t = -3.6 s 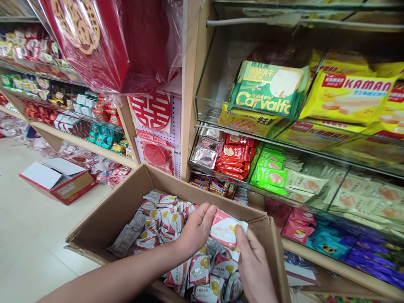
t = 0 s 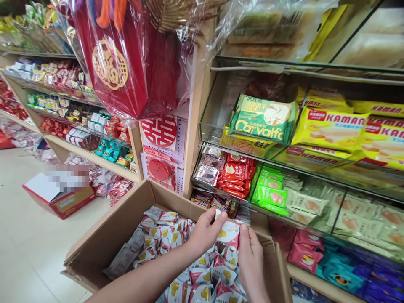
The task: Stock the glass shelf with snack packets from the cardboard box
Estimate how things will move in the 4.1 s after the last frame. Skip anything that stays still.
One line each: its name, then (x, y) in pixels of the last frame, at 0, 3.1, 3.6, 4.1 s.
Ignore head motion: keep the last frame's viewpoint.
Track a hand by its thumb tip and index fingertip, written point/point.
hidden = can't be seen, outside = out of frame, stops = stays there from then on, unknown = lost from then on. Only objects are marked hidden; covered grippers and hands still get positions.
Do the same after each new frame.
left hand: (227, 214)/(223, 219) (224, 211)/(215, 212) (225, 214)/(215, 214) (223, 217)/(216, 216)

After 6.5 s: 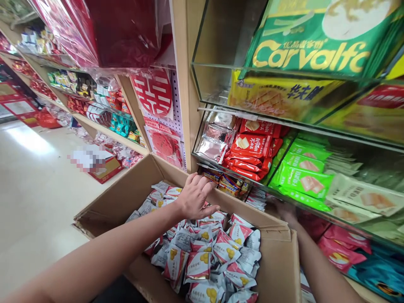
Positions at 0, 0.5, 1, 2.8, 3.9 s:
left hand: (220, 208)/(217, 187) (219, 210)/(216, 186) (215, 214)/(213, 189) outside/(263, 263) (226, 213)/(220, 223)

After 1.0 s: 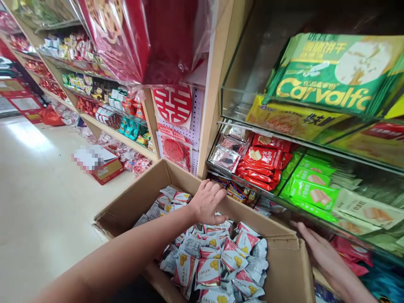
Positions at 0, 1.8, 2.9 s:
left hand: (228, 220)/(225, 195) outside/(293, 259) (242, 219)/(236, 228)
right hand: (298, 225)/(292, 224) (246, 262)/(245, 255) (269, 241)/(256, 241)

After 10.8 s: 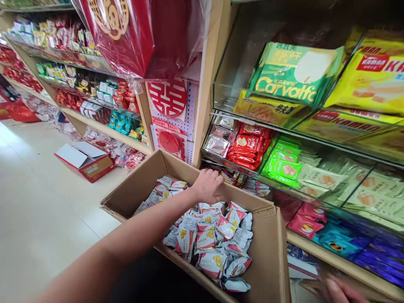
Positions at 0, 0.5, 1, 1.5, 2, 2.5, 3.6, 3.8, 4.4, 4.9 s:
white and pink snack packet: hidden hidden (238, 208) (243, 210) (262, 202) (264, 223) (263, 193) (261, 192) hidden hidden
left hand: (222, 198)/(220, 184) (219, 194)/(218, 184) (239, 214)/(235, 210) (239, 190)/(232, 207) (250, 191)/(240, 201) (260, 203)/(251, 213) (238, 188)/(230, 185) (240, 189)/(230, 185) (239, 192)/(229, 185) (240, 195)/(229, 187)

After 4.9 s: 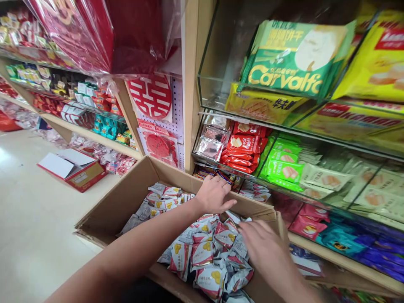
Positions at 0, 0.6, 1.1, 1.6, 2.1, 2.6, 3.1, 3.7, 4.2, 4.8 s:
white and pink snack packet: hidden (233, 220) (242, 220) (268, 239) (272, 198) (257, 197) (256, 196) hidden hidden hidden
left hand: (238, 203)/(226, 193) (229, 208)/(232, 198) (231, 206)/(227, 226) (256, 216)/(255, 230) (240, 211)/(235, 201) (240, 204)/(235, 191) (238, 204)/(234, 190) (238, 210)/(235, 191) (230, 214)/(234, 192) (241, 197)/(235, 211)
right hand: (243, 230)/(236, 225) (234, 223)/(232, 218) (265, 213)/(250, 216) (287, 236)/(278, 228) (280, 201)/(277, 197) (257, 199)/(259, 192) (256, 198)/(258, 190) (289, 210)/(287, 208) (215, 230)/(217, 225) (244, 210)/(248, 205)

